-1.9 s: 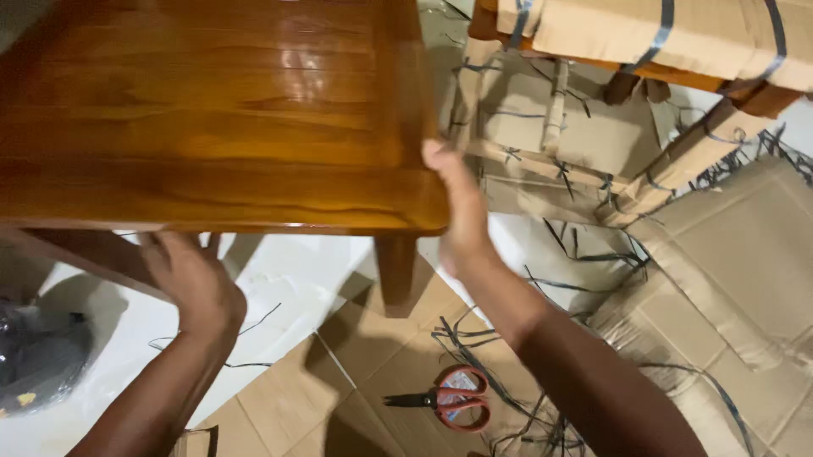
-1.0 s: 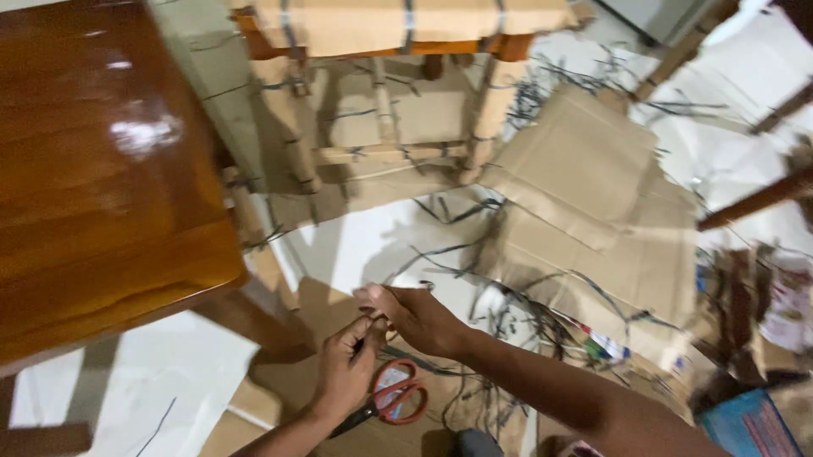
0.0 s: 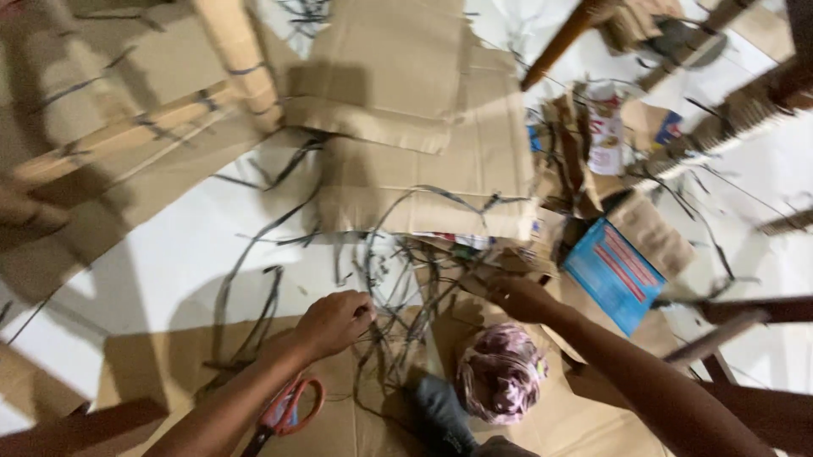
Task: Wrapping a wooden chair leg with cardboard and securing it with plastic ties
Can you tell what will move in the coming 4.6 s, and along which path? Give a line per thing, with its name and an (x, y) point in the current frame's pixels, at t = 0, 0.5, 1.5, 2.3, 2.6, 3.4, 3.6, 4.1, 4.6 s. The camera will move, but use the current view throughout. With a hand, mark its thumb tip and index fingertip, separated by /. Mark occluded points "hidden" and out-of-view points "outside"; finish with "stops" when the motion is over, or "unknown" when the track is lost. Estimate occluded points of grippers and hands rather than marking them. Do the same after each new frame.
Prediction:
torn brown cardboard strip with red print: (572, 155) (572, 155) (572, 155) (556, 134) (466, 181) (463, 171) stops
cardboard strip with white printed side: (605, 129) (605, 129) (605, 129) (605, 129) (605, 129) (603, 91) (608, 104) (540, 146) (365, 222)
left hand: (366, 314)/(366, 317) (427, 312)/(424, 311) (398, 314)/(396, 319) (375, 321)/(376, 320) (387, 316)/(388, 309) (436, 267)/(436, 255) (426, 257)/(425, 251) (404, 298)/(403, 284) (376, 302)/(357, 280)
right hand: (486, 298)/(485, 294) (543, 333)/(537, 307) (546, 236)/(554, 232) (558, 190)/(551, 178) (456, 244)/(472, 230) (577, 144)/(571, 135) (570, 161)/(579, 139) (520, 173)/(521, 177) (460, 261)/(476, 247)

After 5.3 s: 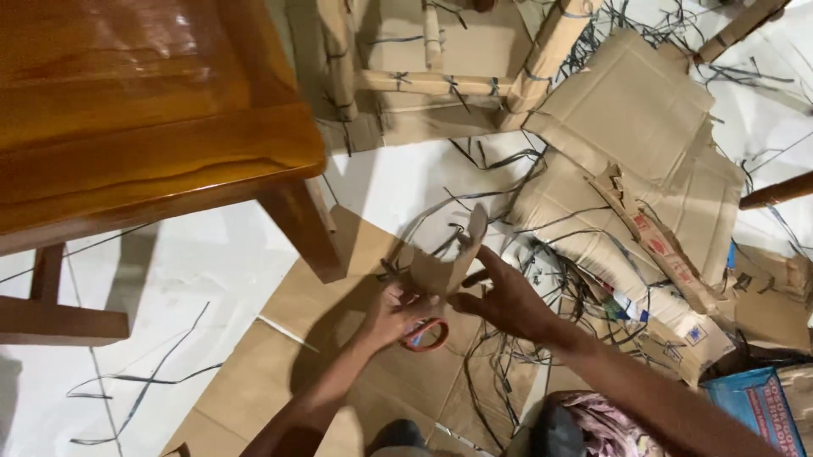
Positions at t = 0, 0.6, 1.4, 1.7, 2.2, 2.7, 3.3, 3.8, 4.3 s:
cardboard strip with white printed side: (447, 264) (296, 245) (301, 231) (299, 232) (296, 236) stops
left hand: (439, 306)/(431, 297) (309, 274)/(282, 266) (346, 230)/(317, 211) (337, 234)/(318, 222) (340, 254)/(305, 226) (334, 245)/(314, 221) (336, 244)/(297, 210) (326, 240)/(306, 210) (337, 232)/(298, 211)
right hand: (454, 303)/(463, 240) (320, 266)/(330, 235) (300, 264)/(305, 203) (318, 273)/(314, 213) (299, 268)/(300, 207) (304, 273)/(302, 240) (295, 270)/(306, 198) (298, 268)/(303, 248) (296, 276)/(309, 206)

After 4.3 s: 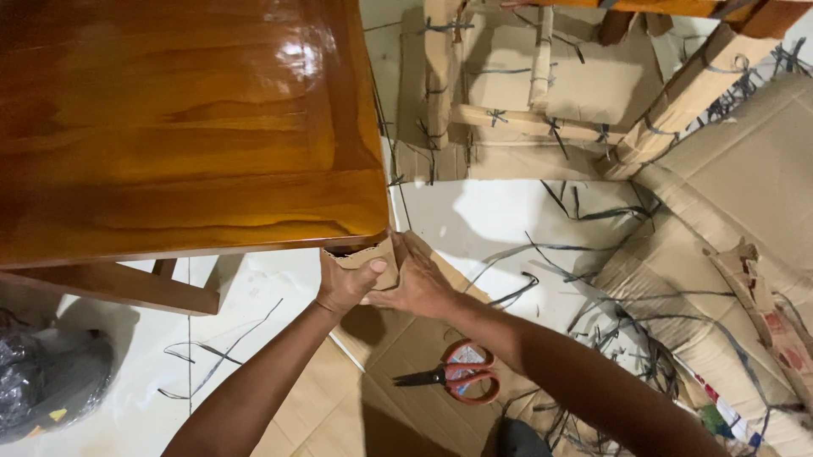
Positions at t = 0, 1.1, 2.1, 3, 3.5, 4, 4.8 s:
cardboard strip with white printed side: (367, 260) (380, 269) (371, 265) (382, 264) (405, 259) (390, 254) (375, 259)
left hand: (409, 260)/(373, 231) (386, 276)/(368, 248) (390, 267)/(371, 234) (396, 278)/(364, 232) (385, 364)/(362, 334) (385, 327)/(356, 291) (335, 254)/(381, 237)
right hand: (363, 296)/(385, 226) (390, 296)/(404, 264) (359, 291)/(390, 226) (373, 296)/(380, 289) (398, 269)/(406, 251) (390, 288)/(392, 265) (435, 266)/(434, 227)

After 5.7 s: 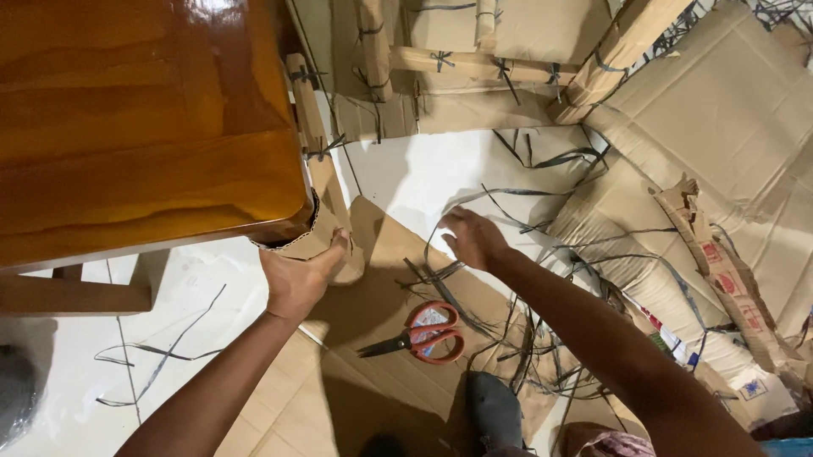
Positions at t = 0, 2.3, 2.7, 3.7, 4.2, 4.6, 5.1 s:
cardboard strip with white printed side: (318, 241) (309, 242) (313, 244) (306, 241) (303, 249) (300, 247) (300, 241)
black plastic tie: hidden (647, 258) (665, 262) (392, 210) (347, 236) (318, 218) (328, 203)
left hand: (262, 251)/(340, 226) (322, 242)/(290, 216) (312, 241)/(290, 216) (348, 239)/(317, 226) (350, 243)/(315, 219) (353, 239)/(297, 205) (349, 233)/(298, 206)
right hand: (446, 237)/(442, 226) (510, 308)/(504, 302) (590, 241)/(588, 224) (382, 200)/(376, 190) (300, 199)/(295, 192) (300, 211)/(291, 198) (318, 203)/(310, 197)

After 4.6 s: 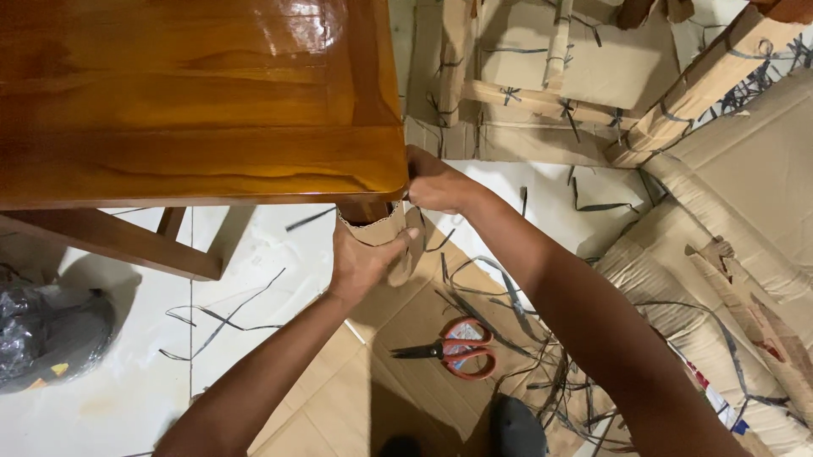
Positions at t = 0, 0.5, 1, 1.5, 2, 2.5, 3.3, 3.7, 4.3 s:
black plastic tie: (413, 203) (422, 192) (405, 221) (339, 242) (366, 266) (369, 257) (418, 265) (420, 260) (413, 251)
left hand: (424, 234)/(377, 198) (419, 228)/(378, 198) (408, 232)/(383, 209) (407, 232)/(382, 202) (401, 231)/(341, 186) (393, 252)/(357, 241) (436, 276)/(434, 280) (422, 275)/(412, 271) (411, 264)/(410, 261)
right hand: (386, 201)/(378, 189) (400, 197)/(394, 190) (419, 231)/(403, 221) (355, 249)/(360, 245) (376, 262)/(374, 265) (389, 261)/(390, 263) (436, 231)/(428, 220) (460, 260)/(442, 252) (400, 292)/(401, 302)

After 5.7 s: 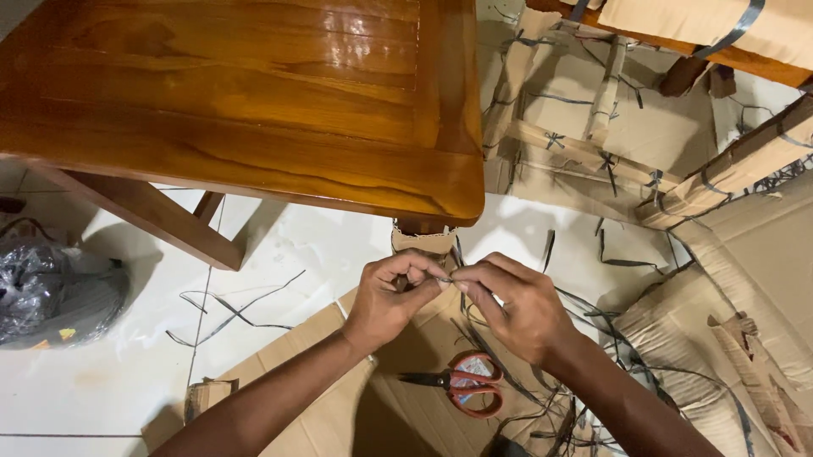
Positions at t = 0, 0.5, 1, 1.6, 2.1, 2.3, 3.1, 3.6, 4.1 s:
black plastic tie: (450, 279) (450, 278) (449, 269) (458, 239) (448, 256) (446, 258) (436, 270) (453, 258) (452, 245)
left hand: (445, 288)/(443, 277) (448, 293)/(441, 265) (429, 291)/(427, 268) (424, 291)/(430, 269) (420, 292)/(430, 269) (418, 292)/(433, 274) (415, 284)/(413, 304) (442, 305)/(444, 304) (445, 295)/(443, 298)
right hand: (467, 285)/(453, 280) (464, 286)/(456, 289) (481, 265)/(465, 257) (503, 199)/(500, 207) (501, 189)/(495, 206) (486, 193)/(486, 208) (449, 161)/(446, 166) (469, 196)/(463, 204) (488, 199)/(488, 214)

